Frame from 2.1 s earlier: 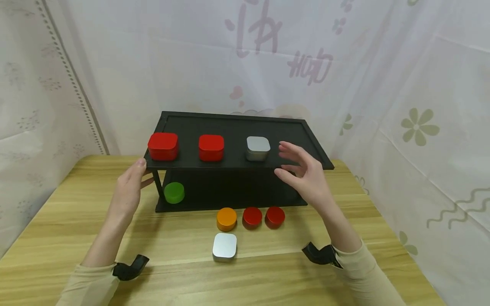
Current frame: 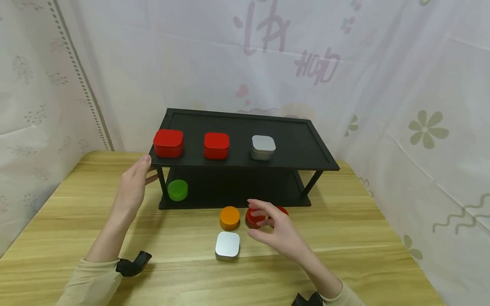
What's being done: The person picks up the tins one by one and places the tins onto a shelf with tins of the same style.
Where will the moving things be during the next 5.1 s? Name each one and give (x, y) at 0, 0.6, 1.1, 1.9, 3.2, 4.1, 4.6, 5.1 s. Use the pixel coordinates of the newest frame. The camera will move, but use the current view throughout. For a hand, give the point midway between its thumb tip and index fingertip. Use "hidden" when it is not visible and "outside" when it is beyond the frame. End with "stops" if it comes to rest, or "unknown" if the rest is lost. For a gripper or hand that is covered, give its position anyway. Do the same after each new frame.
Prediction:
right hand: (241, 218) (236, 223) (233, 229) (224, 241) (222, 247) (223, 247) (224, 244) (227, 243)

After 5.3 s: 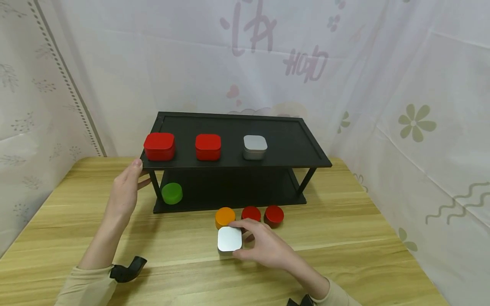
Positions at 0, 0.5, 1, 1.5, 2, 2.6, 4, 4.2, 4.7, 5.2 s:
silver square tin: (230, 241) (236, 234) (244, 226) (251, 218) (258, 212) (268, 202) (288, 175) (291, 173) (297, 164) (300, 156)
right hand: (224, 242) (230, 235) (238, 227) (246, 220) (252, 214) (263, 201) (284, 175) (287, 172) (293, 163) (295, 154)

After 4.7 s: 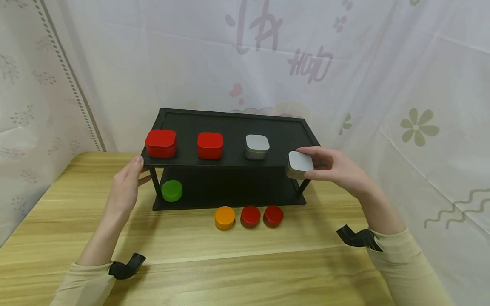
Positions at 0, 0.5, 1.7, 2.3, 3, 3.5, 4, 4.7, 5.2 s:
silver square tin: (299, 165) (303, 157) (299, 148) stops
right hand: (296, 164) (298, 155) (296, 145) (296, 146) (295, 145) (296, 144) (299, 143) (305, 142) (309, 145)

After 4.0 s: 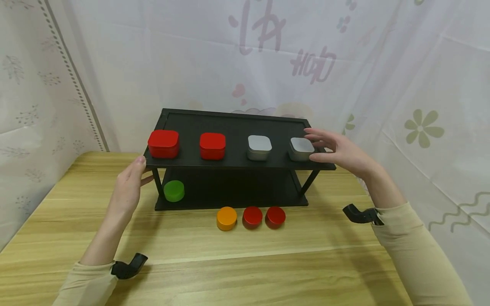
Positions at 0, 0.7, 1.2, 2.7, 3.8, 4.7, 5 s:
right hand: (302, 143) (308, 143) (312, 146) (276, 176) (245, 192) (225, 203) (221, 206)

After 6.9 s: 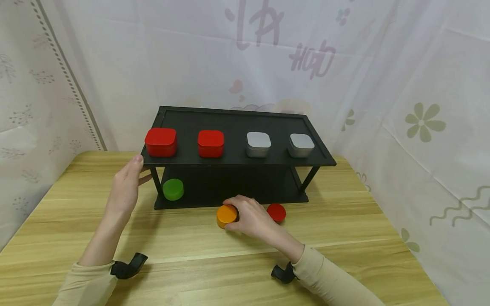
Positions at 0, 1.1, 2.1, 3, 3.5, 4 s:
orange round tin: (227, 216) (219, 206) (212, 196) (212, 190) stops
right hand: (217, 217) (209, 207) (203, 196) (202, 190) stops

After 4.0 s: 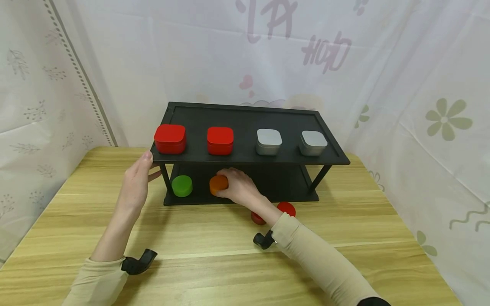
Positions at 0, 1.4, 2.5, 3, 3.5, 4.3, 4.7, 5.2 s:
right hand: (210, 185) (224, 182) (260, 196) (272, 201) (277, 206) (278, 215) stops

